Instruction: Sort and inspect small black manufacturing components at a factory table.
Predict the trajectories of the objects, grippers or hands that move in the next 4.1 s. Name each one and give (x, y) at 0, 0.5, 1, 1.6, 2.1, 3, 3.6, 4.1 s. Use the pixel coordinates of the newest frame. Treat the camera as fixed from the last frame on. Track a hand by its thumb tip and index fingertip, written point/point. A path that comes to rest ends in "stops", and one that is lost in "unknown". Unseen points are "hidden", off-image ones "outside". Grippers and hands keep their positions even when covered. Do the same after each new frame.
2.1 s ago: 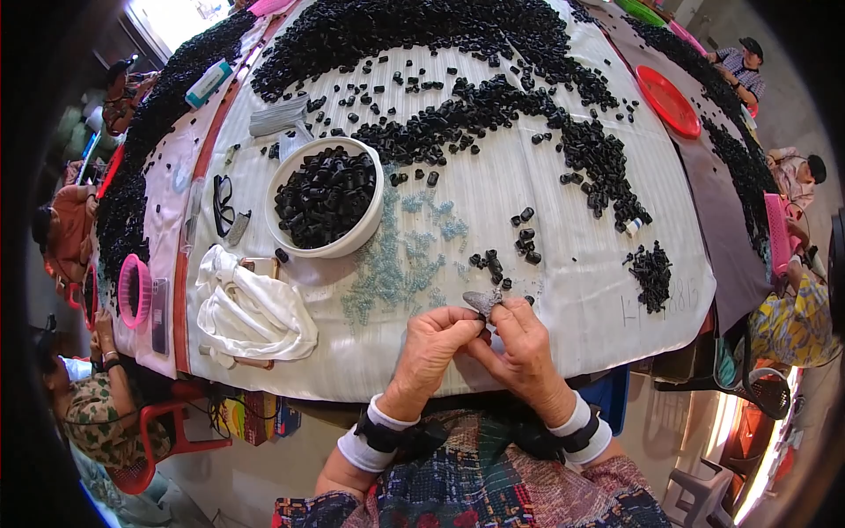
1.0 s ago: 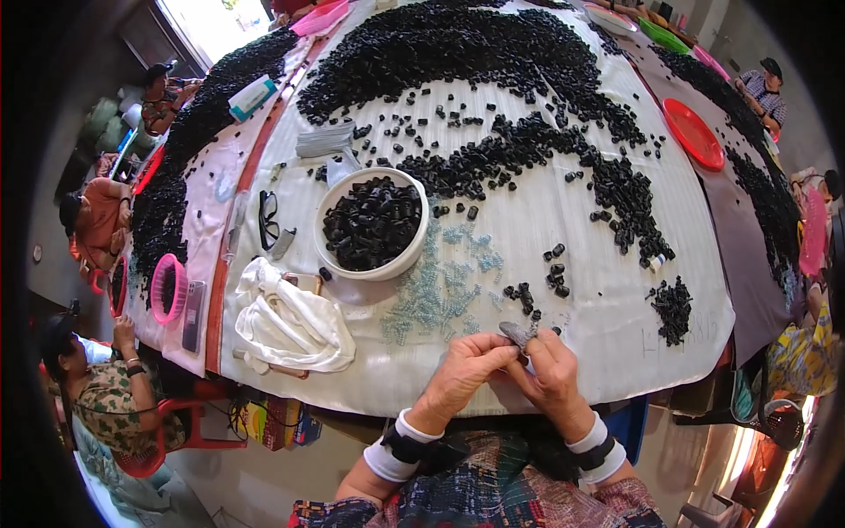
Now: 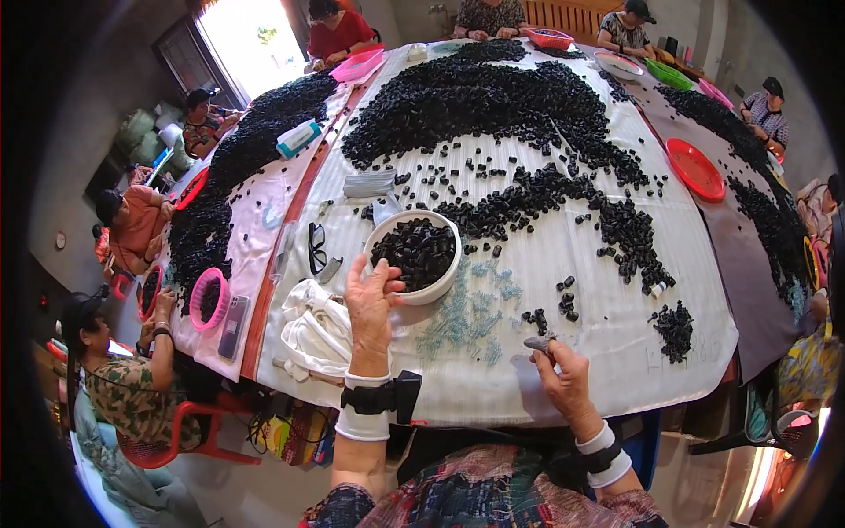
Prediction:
white plastic bowl: (413, 256) (410, 254) (407, 248) (408, 253) (363, 280) (300, 431) (343, 429) (337, 431)
left hand: (386, 263)/(371, 257) (388, 281)/(384, 289) (382, 267)/(371, 269) (387, 279)/(387, 275) (341, 320)/(346, 307) (308, 453)/(306, 446) (343, 444)/(325, 442) (339, 437)/(310, 449)
right hand: (539, 354)/(536, 346) (543, 357)/(543, 353) (535, 362)/(537, 360) (531, 404)/(539, 403) (530, 458)/(528, 437) (500, 480)/(492, 468) (500, 478)/(495, 465) (500, 477)/(501, 467)

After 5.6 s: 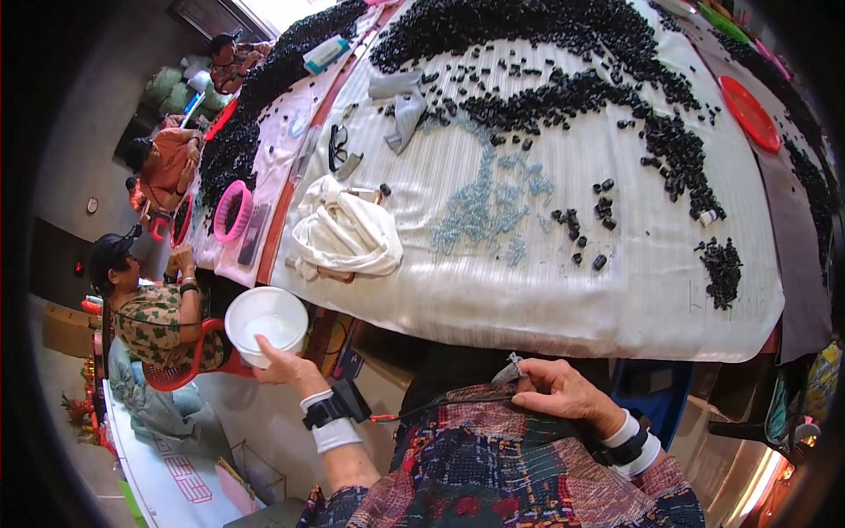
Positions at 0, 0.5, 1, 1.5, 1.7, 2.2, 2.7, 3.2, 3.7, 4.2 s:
white plastic bowl: (267, 325) (311, 186) (426, 148) (430, 153) (434, 154) (429, 151) (438, 143) (466, 145) (426, 60) (447, 52)
left hand: (259, 329)/(255, 348) (280, 213)/(289, 214) (389, 150)/(394, 162) (398, 168)/(404, 172) (400, 171)/(401, 173) (397, 175)/(397, 167) (408, 172)/(402, 163) (422, 163)/(415, 163) (436, 91)/(391, 71) (447, 80)/(426, 40)
right hand: (516, 402)/(509, 384) (537, 381)/(530, 362) (552, 395)/(555, 368) (578, 325)/(574, 316) (615, 281)/(611, 267) (610, 253)/(603, 242) (602, 260)/(596, 256) (609, 261)/(601, 255) (612, 269)/(605, 259) (619, 277)/(613, 272)

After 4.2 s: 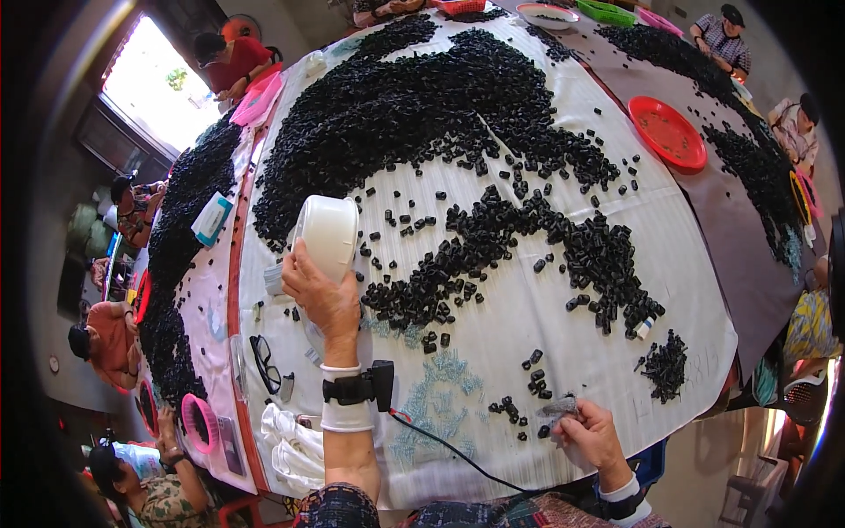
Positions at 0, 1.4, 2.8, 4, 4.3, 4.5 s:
white plastic bowl: (326, 240) (357, 286) (461, 235) (513, 198) (526, 212) (533, 246)
left hand: (338, 272)/(299, 240) (374, 327)/(352, 284) (461, 287)/(470, 230) (501, 250)/(517, 191) (511, 254)/(542, 211) (520, 287)/(555, 252)

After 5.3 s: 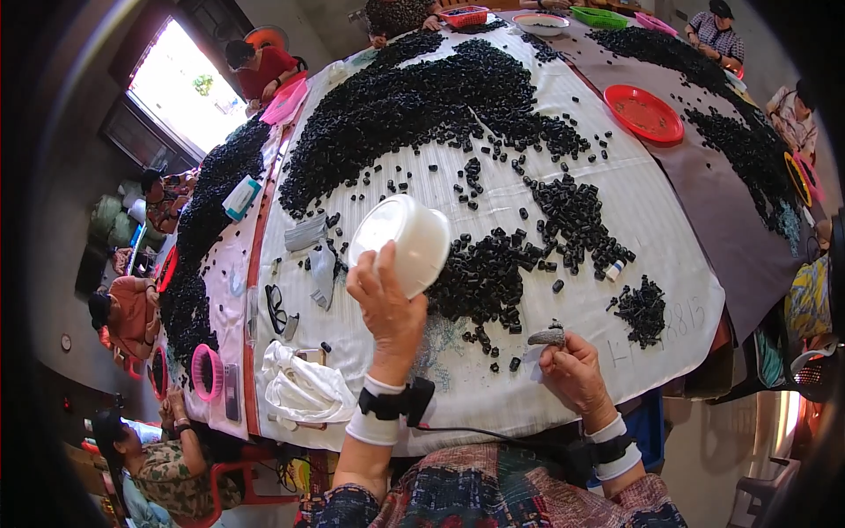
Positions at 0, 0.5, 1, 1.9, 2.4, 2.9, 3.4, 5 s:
white plastic bowl: (400, 247) (454, 266) (401, 265) (317, 292) (338, 277) (380, 282) (335, 300) (347, 296)
bunch of black plastic caps: (482, 280) (504, 290) (483, 280) stops
crumpled light grey scrap: (322, 275) (322, 275) (322, 275) (331, 246) (336, 230) (329, 242) stops
left hand: (410, 294)/(390, 247) (462, 313)/(452, 259) (414, 314)/(383, 267) (334, 321)/(297, 296) (349, 311)/(322, 276) (389, 331)/(348, 295) (311, 328)/(312, 326) (421, 377)/(379, 349)

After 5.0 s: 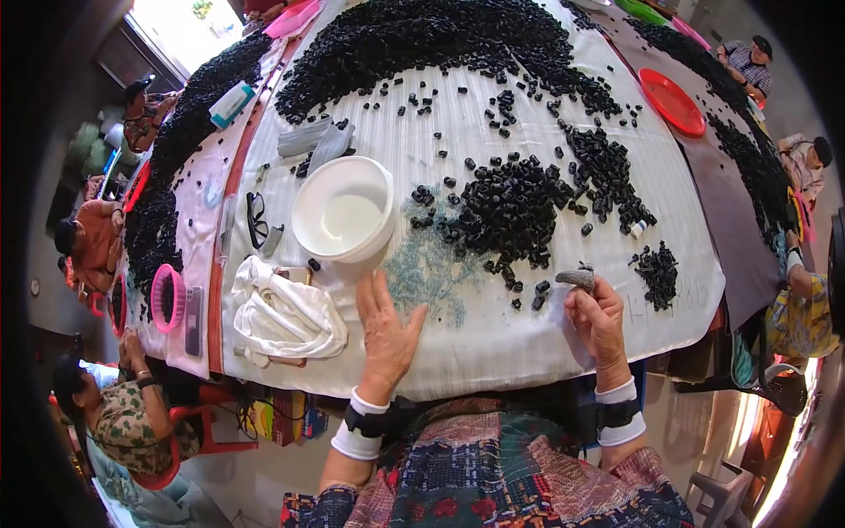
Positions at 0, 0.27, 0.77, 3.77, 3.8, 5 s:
left hand: (423, 309)/(380, 271) (452, 299)/(424, 256) (464, 287)/(461, 257) (419, 378)/(446, 376) (446, 348)/(457, 350) (458, 326)/(460, 314)
right hand: (579, 292)/(572, 281) (579, 292)/(571, 279) (502, 275)/(494, 236) (523, 291)/(523, 276) (529, 288)/(530, 275) (514, 311)/(512, 291)

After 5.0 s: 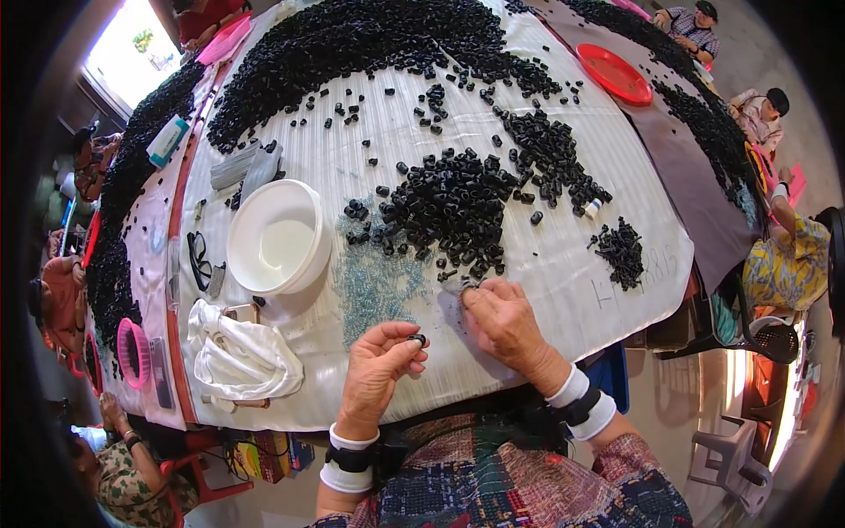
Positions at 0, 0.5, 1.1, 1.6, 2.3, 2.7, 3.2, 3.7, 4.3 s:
right hand: (471, 317)/(464, 297) (492, 280)/(485, 264) (446, 280)/(440, 263) (560, 252)/(561, 235) (521, 285)/(520, 268) (488, 308)/(480, 292) (439, 305)/(417, 279) (475, 303)/(464, 283) (464, 301)/(452, 281)

